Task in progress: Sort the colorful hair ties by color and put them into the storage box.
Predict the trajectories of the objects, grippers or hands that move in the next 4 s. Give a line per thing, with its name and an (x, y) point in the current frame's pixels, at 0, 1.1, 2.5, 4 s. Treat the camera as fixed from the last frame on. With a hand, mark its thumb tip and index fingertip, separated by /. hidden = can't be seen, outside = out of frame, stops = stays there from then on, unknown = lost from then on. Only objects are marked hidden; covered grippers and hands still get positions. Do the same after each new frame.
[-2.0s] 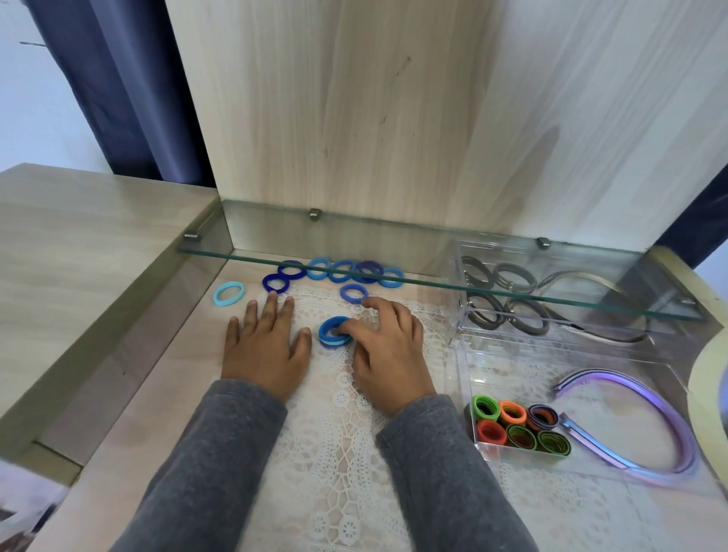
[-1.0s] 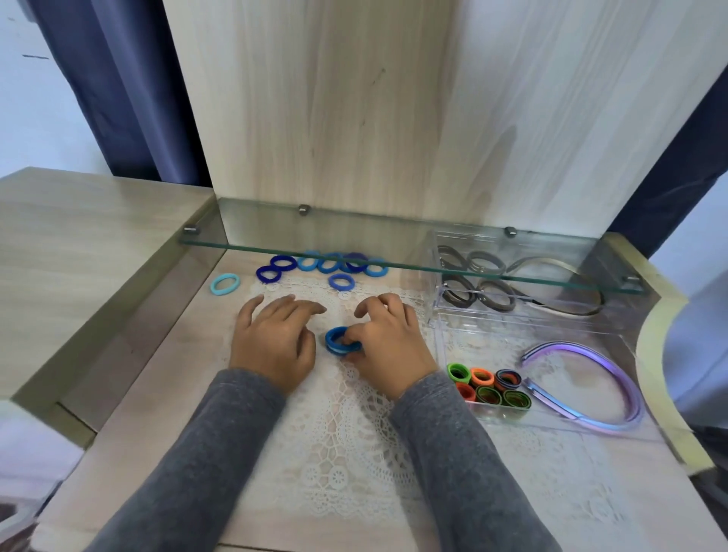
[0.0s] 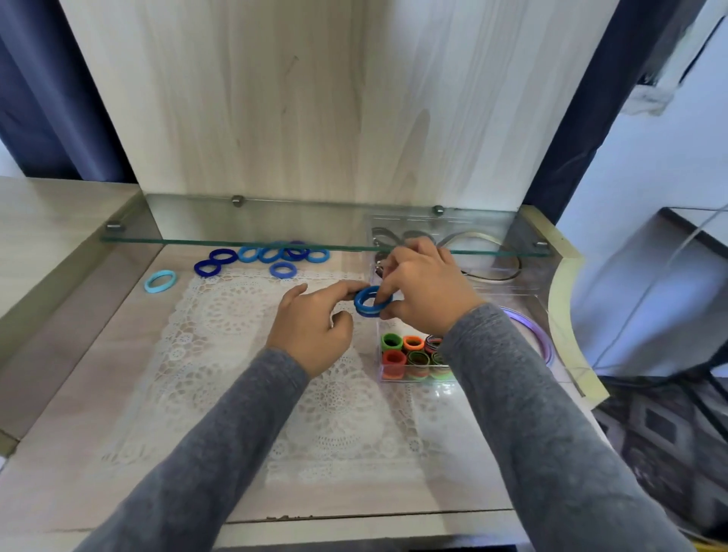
stack of blue hair ties: (371, 302) (399, 322) (396, 324) (383, 320)
left hand: (340, 312)/(368, 281) (357, 321)/(379, 295) (378, 322)/(384, 309) (311, 293)/(313, 282)
right hand: (372, 309)/(365, 294) (415, 322)/(397, 314) (423, 312)/(408, 317) (395, 294)/(388, 285)

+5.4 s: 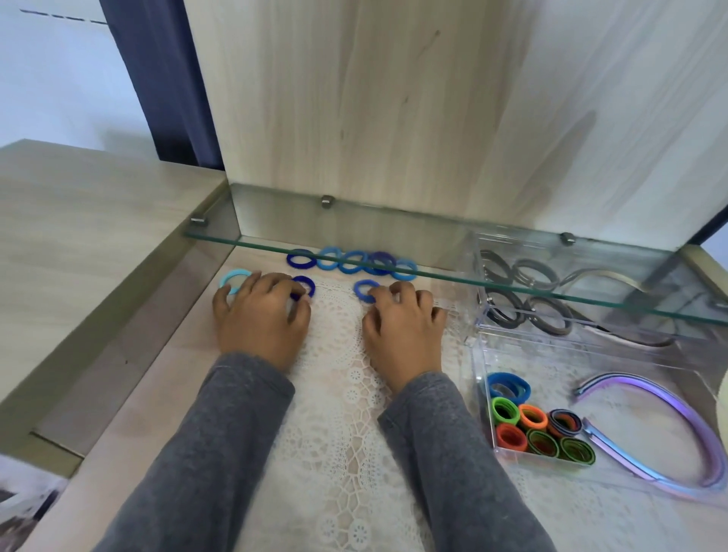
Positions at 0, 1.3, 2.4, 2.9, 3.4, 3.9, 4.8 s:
pale turquoise hair tie: (235, 280) (245, 280) (333, 291) (335, 297) (333, 299) (331, 301) (355, 341)
navy hair tie: (301, 287) (329, 309) (329, 309) (329, 309) (329, 309) (327, 310) (355, 351)
royal blue hair tie: (367, 290) (331, 300) (332, 304) (332, 304) (332, 304) (329, 306) (359, 349)
left hand: (298, 298)/(296, 291) (239, 294)/(237, 281) (332, 311)/(329, 304) (336, 310)/(329, 300) (288, 314)/(294, 285) (278, 317)/(288, 284) (319, 335)/(341, 306)
right hand: (375, 308)/(376, 289) (337, 311)/(343, 307) (369, 301)/(374, 300) (366, 303)/(372, 299) (329, 308)/(341, 302) (323, 315)/(334, 310) (369, 372)/(365, 358)

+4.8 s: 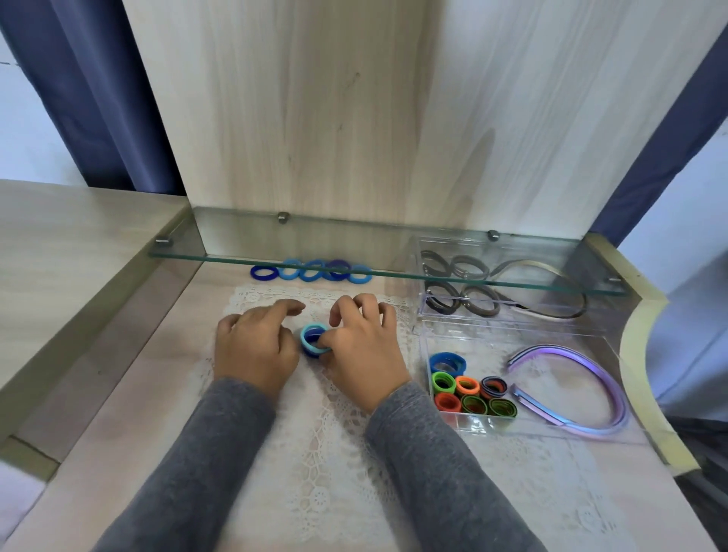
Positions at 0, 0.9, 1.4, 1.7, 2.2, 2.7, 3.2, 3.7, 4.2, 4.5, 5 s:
pale turquoise hair tie: (315, 338) (469, 337) (491, 351) (486, 362) stops
navy hair tie: (314, 346) (469, 351) (491, 364) (487, 372) hidden hidden hidden hidden hidden hidden hidden
royal blue hair tie: (315, 343) (474, 347) (496, 359) (493, 368) hidden hidden hidden hidden hidden hidden hidden
left hand: (279, 334)/(300, 309) (428, 348)/(459, 326) (439, 348)/(468, 331) (438, 356)/(465, 340) (432, 343)/(457, 330) (435, 346)/(459, 334) (434, 346)/(456, 335) (431, 344)/(449, 332) (383, 329)/(390, 309) (347, 335)/(341, 309) (305, 342)/(287, 302)
right hand: (328, 364)/(324, 352) (474, 354)/(461, 336) (501, 362)/(484, 347) (499, 368)/(478, 357) (498, 356)/(467, 355) (495, 360)/(463, 360) (517, 353)/(495, 347) (507, 352)/(484, 343) (497, 352)/(477, 337) (398, 345)/(396, 328) (324, 347)/(347, 312)

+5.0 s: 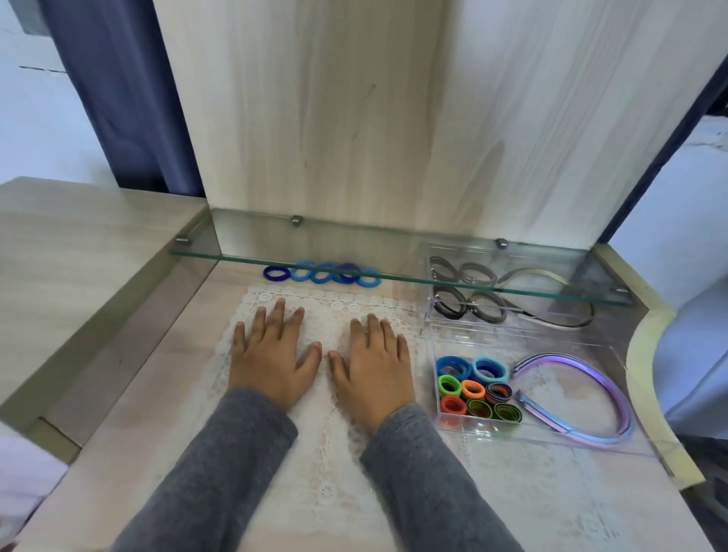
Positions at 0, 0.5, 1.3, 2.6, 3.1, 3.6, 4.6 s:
navy hair tie: (276, 273) (276, 273) (278, 276) (317, 312) (317, 312) (317, 312) (326, 322)
sky blue hair tie: (369, 278) (369, 278) (366, 288) (318, 306) (318, 306) (318, 306) (325, 317)
sky blue hair tie: (301, 271) (301, 271) (301, 271) (297, 276) (313, 288) (317, 300) (325, 313)
left hand: (315, 342)/(298, 302) (296, 307)/(282, 276) (268, 275)/(269, 277) (297, 279)/(291, 281) (300, 295)/(300, 293) (305, 300)/(309, 289) (279, 297)/(280, 275)
right hand: (334, 347)/(356, 314) (341, 312)/(363, 287) (374, 292)/(378, 284) (350, 295)/(344, 289) (351, 295)/(346, 288) (346, 301)/(340, 288) (342, 329)/(331, 312)

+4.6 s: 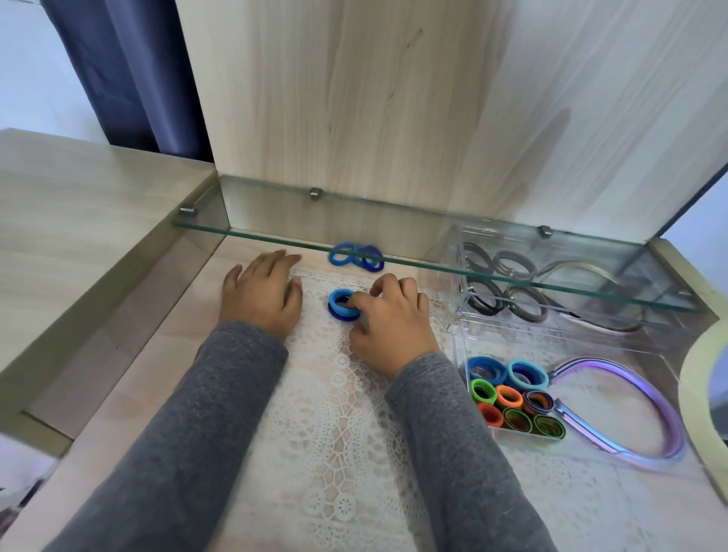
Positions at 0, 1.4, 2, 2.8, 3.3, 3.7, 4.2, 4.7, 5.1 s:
navy hair tie: (344, 310) (486, 345) (488, 346) hidden hidden hidden hidden hidden hidden
sky blue hair tie: (344, 304) (482, 339) (484, 339) (477, 346) stops
sky blue hair tie: (344, 299) (482, 333) stops
left hand: (292, 278)/(294, 254) (440, 344)/(477, 311) (449, 354)/(474, 331) (456, 375)/(474, 374) (455, 376)/(474, 373) (457, 377)/(479, 372) (438, 355)/(457, 339) (434, 354)/(453, 341) (405, 335)/(410, 313)
right hand: (362, 319)/(349, 298) (496, 344)/(481, 327) (499, 339)/(486, 327) (502, 333)/(490, 323) (505, 327)/(482, 324) (489, 333)/(468, 332) (518, 342)/(509, 321) (512, 346)/(503, 327) (513, 334)/(505, 315)

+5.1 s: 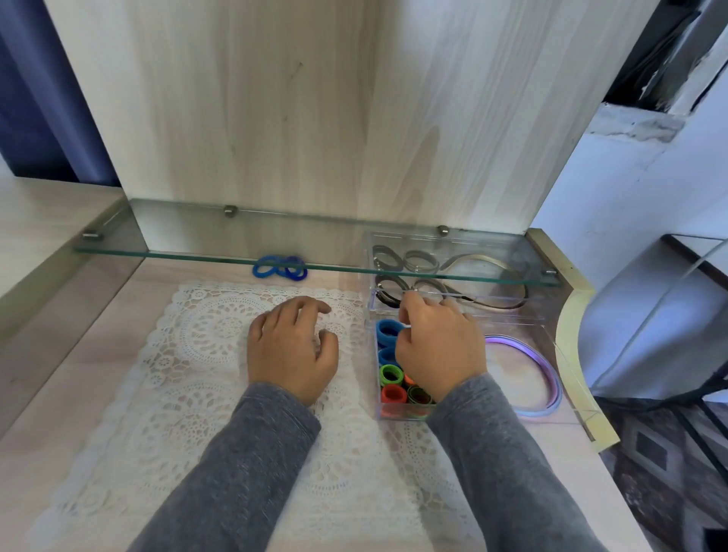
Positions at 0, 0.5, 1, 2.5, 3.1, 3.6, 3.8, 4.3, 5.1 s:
medium blue hair tie: (267, 266) (267, 266) (267, 266) (260, 301) (257, 314) stops
navy hair tie: (295, 270) (295, 270) (295, 270) (293, 281) (257, 305) stops
medium blue hair tie: (287, 266) (287, 266) (287, 266) (287, 266) (287, 266) (287, 266) (284, 267) (290, 280) (258, 305)
left hand: (321, 334)/(327, 314) (279, 322)/(270, 291) (265, 314)/(248, 278) (248, 313)/(254, 311) (228, 316)/(233, 290) (232, 309)/(221, 276) stops
right hand: (410, 320)/(405, 305) (303, 320)/(309, 301) (291, 322)/(312, 289) (305, 299)/(300, 290) (283, 317)/(270, 310) (301, 292)/(295, 268) (299, 284)/(292, 259) (296, 284)/(298, 278) (267, 315)/(264, 306)

